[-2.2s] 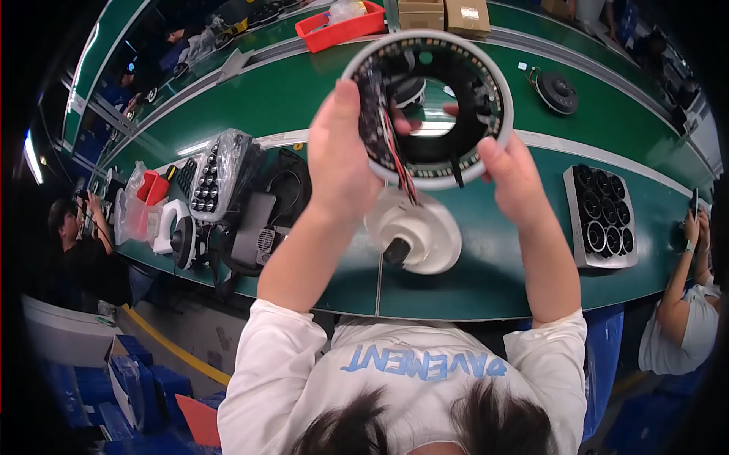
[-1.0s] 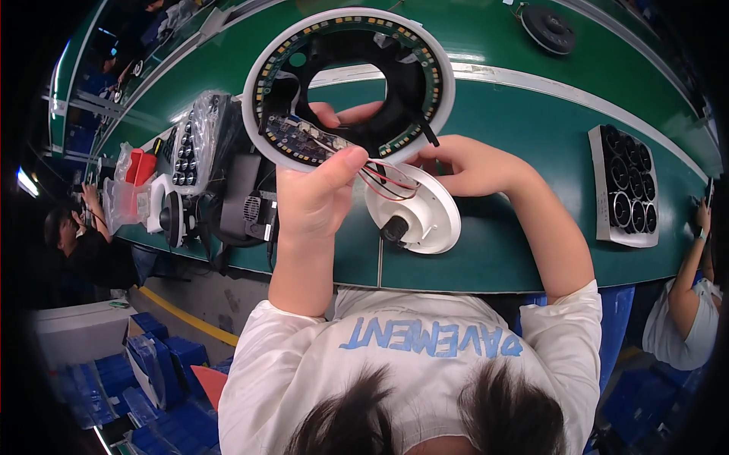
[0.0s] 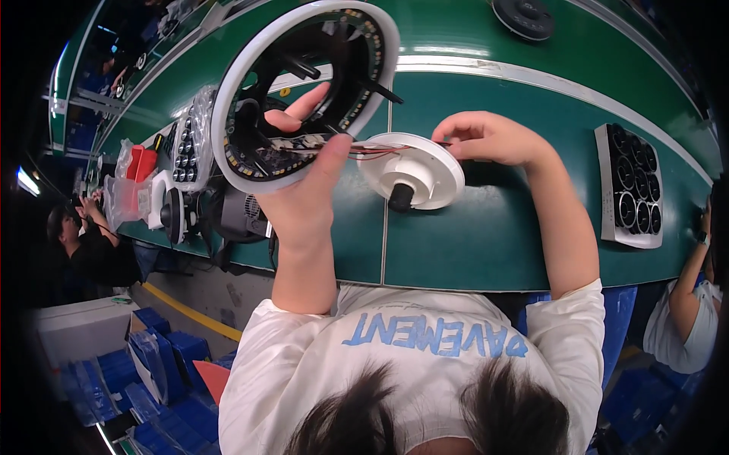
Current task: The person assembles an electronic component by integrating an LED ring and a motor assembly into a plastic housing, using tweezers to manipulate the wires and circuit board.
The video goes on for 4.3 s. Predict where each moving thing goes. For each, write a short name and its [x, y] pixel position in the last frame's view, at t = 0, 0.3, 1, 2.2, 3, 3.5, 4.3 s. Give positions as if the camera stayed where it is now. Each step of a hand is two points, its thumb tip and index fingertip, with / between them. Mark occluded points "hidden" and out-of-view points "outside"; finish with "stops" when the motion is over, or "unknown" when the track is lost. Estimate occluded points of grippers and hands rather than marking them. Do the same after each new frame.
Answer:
round LED ring housing: [305, 97] [347, 112] [339, 86] [362, 94] [359, 93] [385, 91] [367, 93]
white disc motor assembly: [411, 171] [413, 178] [423, 192] [441, 188] stops
left hand: [348, 145]/[287, 110] [391, 165]/[335, 136] [367, 137]/[334, 102] [381, 151]/[352, 119] [388, 145]/[339, 101] [409, 157]/[372, 110] [370, 151]/[343, 97]
right hand: [456, 152]/[439, 146] [429, 179]/[431, 120] [428, 144]/[433, 145] [491, 103]/[488, 104] [431, 159]/[425, 146] [443, 152]/[438, 147] [653, 201]/[660, 186]

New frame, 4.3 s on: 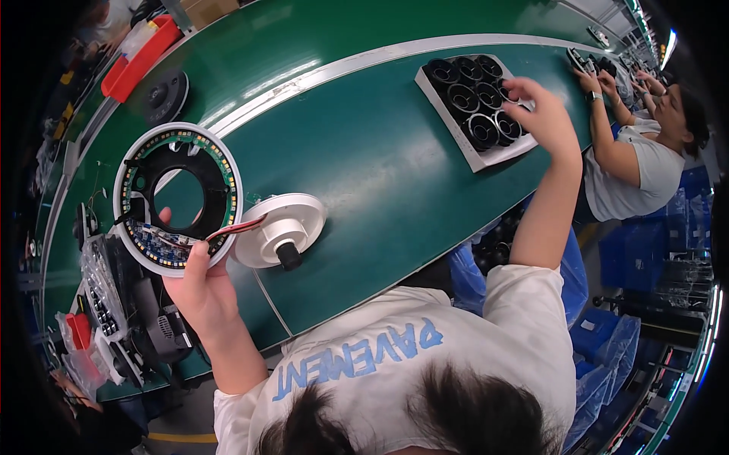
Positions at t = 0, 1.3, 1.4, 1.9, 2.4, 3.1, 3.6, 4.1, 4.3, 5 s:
round LED ring housing: [178, 199] [211, 200] [209, 202] [204, 196] [203, 207] [277, 197] [286, 213] [293, 212] [298, 215] [302, 212]
white disc motor assembly: [280, 231] [280, 231] [280, 231] [280, 231] [317, 217] [421, 157] [332, 192] [362, 206] [353, 214] [354, 210]
black cone-shaped insert: [510, 93] [198, 211] [199, 210] [204, 195] [202, 205] [276, 197] hidden hidden hidden hidden
left hand: [202, 247]/[166, 212] [233, 248]/[203, 194] [230, 244]/[207, 200] [230, 246]/[196, 207] [251, 276]/[213, 251] [296, 241]/[262, 208] [321, 250]/[290, 214] [330, 261]/[283, 213] [344, 273]/[286, 216] [349, 278]/[280, 217]
right hand: [508, 102]/[510, 83] [234, 217]/[182, 182] [247, 222]/[206, 205] [341, 233]/[340, 244] [302, 244]/[263, 261] [405, 207]/[407, 162] [373, 201]/[389, 174] [390, 240]/[405, 166] [358, 241]/[391, 154] [363, 234]/[389, 141]

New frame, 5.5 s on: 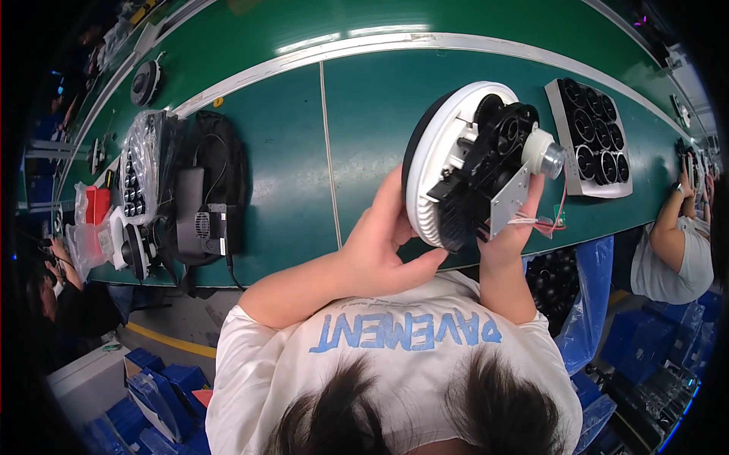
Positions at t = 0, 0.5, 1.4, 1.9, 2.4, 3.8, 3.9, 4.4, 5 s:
round LED ring housing: [439, 154] [451, 179] [403, 154] [325, 31] outside outside stops
white disc motor assembly: [481, 167] [452, 184] [432, 162] hidden hidden hidden hidden hidden hidden
left hand: [437, 253]/[425, 153] [429, 209]/[421, 154] [403, 200]/[368, 136] [323, 3]/outside [291, 14]/outside [380, 52]/[379, 49] stops
right hand: [511, 196]/[534, 135] [484, 223]/[503, 136] [479, 231]/[473, 227] [612, 325]/[601, 330] [607, 315]/[600, 322] [399, 189]/[387, 193] stops

